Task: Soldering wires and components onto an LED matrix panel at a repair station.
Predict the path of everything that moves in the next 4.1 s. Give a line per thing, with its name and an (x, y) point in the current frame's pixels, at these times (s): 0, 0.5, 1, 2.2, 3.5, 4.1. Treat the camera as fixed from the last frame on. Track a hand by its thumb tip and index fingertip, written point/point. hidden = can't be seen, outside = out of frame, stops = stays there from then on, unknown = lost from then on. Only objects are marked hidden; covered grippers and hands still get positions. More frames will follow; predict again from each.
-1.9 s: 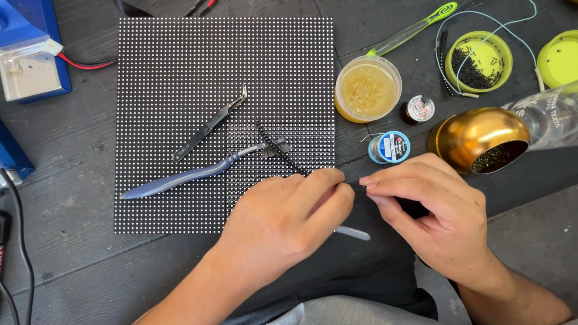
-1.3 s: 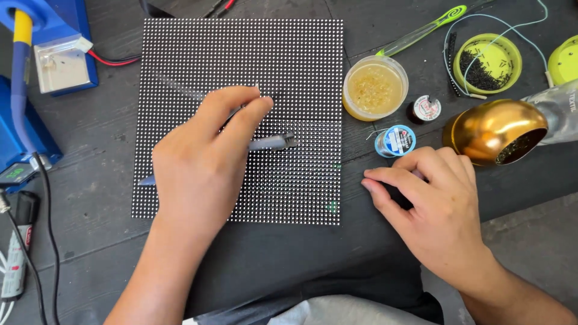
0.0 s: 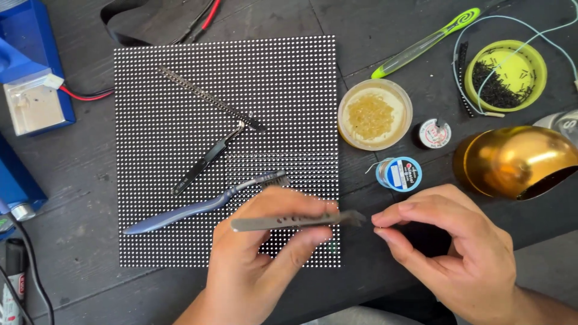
silver curved tweezers: (296, 221) (330, 283) (331, 289) (327, 293) (302, 272) (310, 284)
tiny LED chip: hidden (379, 231) (382, 235) (378, 238) (359, 223) (364, 239)
left hand: (326, 236)/(322, 212) (357, 265)/(363, 253) (355, 271)/(363, 262) (353, 274)/(362, 261) (333, 255)/(340, 245) (339, 270)/(349, 261)
right hand: (379, 229)/(406, 207) (381, 240)/(417, 200) (385, 241)/(419, 200) (379, 247)/(418, 214) (363, 244)/(366, 220) (368, 244)/(371, 234)

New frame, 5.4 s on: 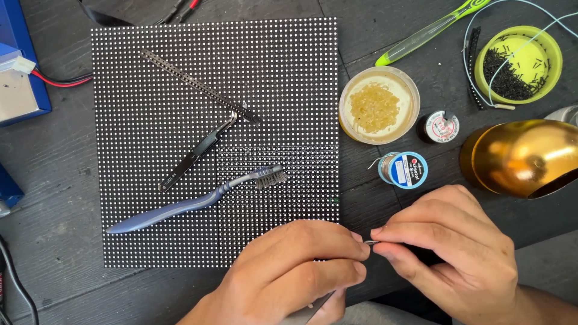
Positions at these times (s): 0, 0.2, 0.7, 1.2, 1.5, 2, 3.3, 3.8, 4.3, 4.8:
silver curved tweezers: (316, 304) (316, 303) (310, 294) (312, 295) (313, 296) (269, 236) hidden hidden (280, 218) (278, 290)
tiny LED chip: (375, 242) (374, 241) (374, 241) (376, 242) (378, 242) (335, 206) hidden hidden hidden hidden
left hand: (349, 281)/(359, 272) (348, 282)/(359, 273) (344, 279)/(354, 268) (346, 275)/(357, 268) (349, 278)/(358, 270) (308, 219)/(309, 216) (253, 322)/(255, 307) (416, 278)/(401, 268) (306, 241)/(306, 237) (323, 308)/(322, 305)
right hand: (377, 246)/(376, 233) (379, 248)/(375, 234) (381, 243)/(374, 234) (375, 246)/(374, 233) (375, 245)/(374, 233) (359, 270)/(376, 250) unknown

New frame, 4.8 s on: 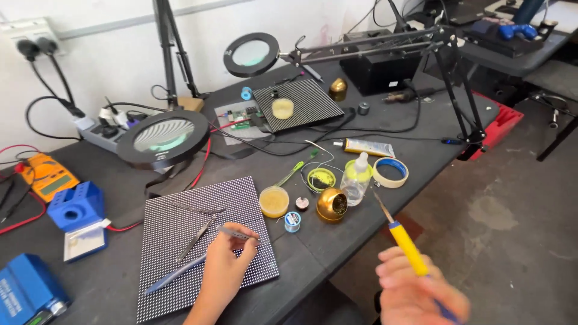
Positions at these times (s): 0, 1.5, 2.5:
silver curved tweezers: (238, 234) (235, 225) (248, 223)
yellow and blue soldering iron: (409, 250) (307, 227) (307, 252)
left hand: (255, 240)/(254, 238) (249, 229)/(249, 223) (260, 223)/(259, 214)
right hand: outside/(424, 277) (332, 251)/(333, 251) (306, 255)/(306, 263)

